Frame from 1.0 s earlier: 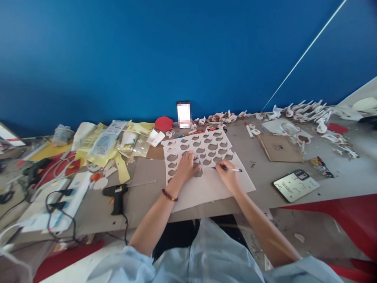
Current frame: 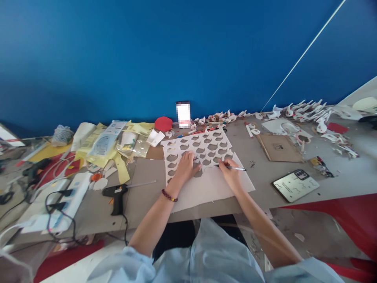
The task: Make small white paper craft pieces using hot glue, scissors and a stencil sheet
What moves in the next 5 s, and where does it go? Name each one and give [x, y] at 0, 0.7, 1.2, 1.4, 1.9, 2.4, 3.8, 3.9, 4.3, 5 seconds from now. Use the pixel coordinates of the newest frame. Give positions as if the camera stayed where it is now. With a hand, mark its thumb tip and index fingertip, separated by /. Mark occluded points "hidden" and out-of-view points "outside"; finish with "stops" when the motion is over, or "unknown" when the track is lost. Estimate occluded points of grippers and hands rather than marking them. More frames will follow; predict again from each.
black and clear pen: [232, 167] [231, 167] [232, 168] [231, 167] [231, 167] [232, 168] [231, 168] [231, 168] [230, 168] [223, 171]
right hand: [220, 161]/[224, 169] [220, 161]/[224, 170] [219, 162]/[223, 170] [219, 162]/[224, 170] [219, 160]/[223, 169] [221, 161]/[224, 170] [221, 164]/[226, 171] [220, 164]/[226, 171] [219, 165]/[225, 172] [210, 166]/[216, 174]

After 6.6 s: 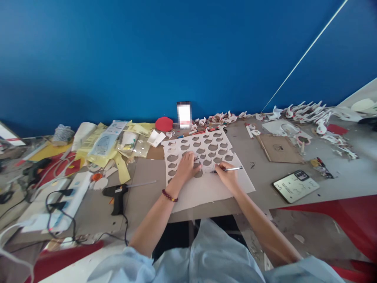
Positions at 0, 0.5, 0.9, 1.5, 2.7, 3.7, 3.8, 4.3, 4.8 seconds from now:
black and clear pen: [227, 169] [227, 169] [228, 169] [231, 168] [235, 185] [238, 215] [238, 216] [247, 141] [238, 138]
left hand: [199, 166]/[196, 161] [200, 166]/[196, 162] [199, 166]/[196, 161] [199, 166]/[197, 161] [207, 188]/[206, 187] [213, 216]/[216, 217] [214, 217]/[216, 218] [184, 195]/[188, 185] [177, 182]/[182, 171]
right hand: [216, 165]/[222, 173] [216, 166]/[222, 173] [218, 166]/[224, 173] [221, 165]/[226, 171] [219, 176]/[223, 184] [214, 205]/[201, 190] [213, 206]/[200, 193] [237, 146]/[238, 140] [239, 142]/[236, 136]

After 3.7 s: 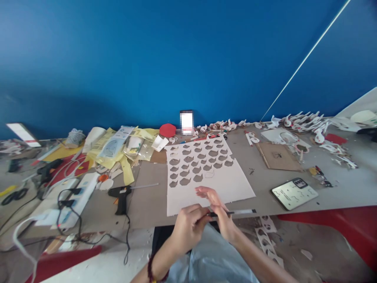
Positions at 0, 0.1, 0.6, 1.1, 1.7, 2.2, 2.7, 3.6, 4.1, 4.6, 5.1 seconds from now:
black and clear pen: [232, 213] [232, 214] [245, 148] [238, 145] [228, 140] hidden hidden [235, 146] stops
red craft knife: [200, 139] [200, 139] [200, 139] [200, 139] [200, 139] [200, 139] [209, 135] [220, 174] [222, 186] [237, 189] [232, 188]
left hand: [210, 215]/[213, 217] [211, 216]/[214, 218] [184, 195]/[188, 187] [178, 184]/[183, 173] [182, 188]/[186, 182] [186, 191]/[192, 185] [187, 192]/[192, 186] [188, 191]/[192, 185] [190, 192]/[192, 185] [195, 183]/[196, 172] [206, 182]/[202, 163]
right hand: [211, 205]/[200, 191] [211, 206]/[199, 194] [236, 152]/[237, 147] [238, 148]/[235, 143] [231, 140]/[229, 137] [212, 136]/[208, 137] [218, 134]/[215, 132] [223, 186]/[218, 180] [224, 186]/[219, 188] [238, 184]/[230, 179] [228, 179]/[222, 172]

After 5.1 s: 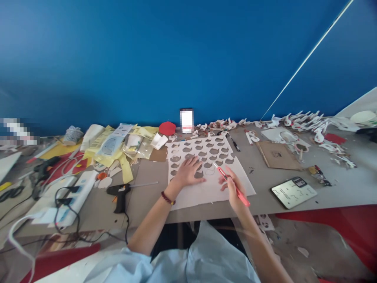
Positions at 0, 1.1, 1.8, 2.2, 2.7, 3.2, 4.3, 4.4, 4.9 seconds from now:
red craft knife: [233, 186] [216, 195] [215, 192] [213, 192] [212, 195] [213, 198] [236, 193] [237, 184] [234, 173]
right hand: [229, 178]/[223, 170] [211, 188]/[206, 179] [211, 185]/[204, 177] [209, 184]/[203, 177] [207, 187]/[202, 177] [208, 191]/[204, 180] [221, 187]/[216, 182] [223, 180]/[218, 174] [221, 174]/[217, 172]

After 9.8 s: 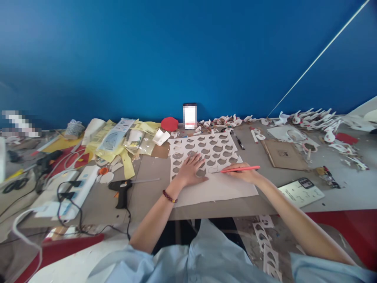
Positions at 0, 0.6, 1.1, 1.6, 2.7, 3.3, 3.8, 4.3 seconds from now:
red craft knife: [240, 169] [241, 167] [243, 166] [252, 161] [235, 154] [235, 154] [233, 153] [231, 153]
right hand: [228, 173]/[222, 171] [231, 172]/[224, 170] [232, 172]/[226, 170] [235, 161]/[233, 163] [222, 156]/[231, 160] [222, 156]/[230, 161] unknown

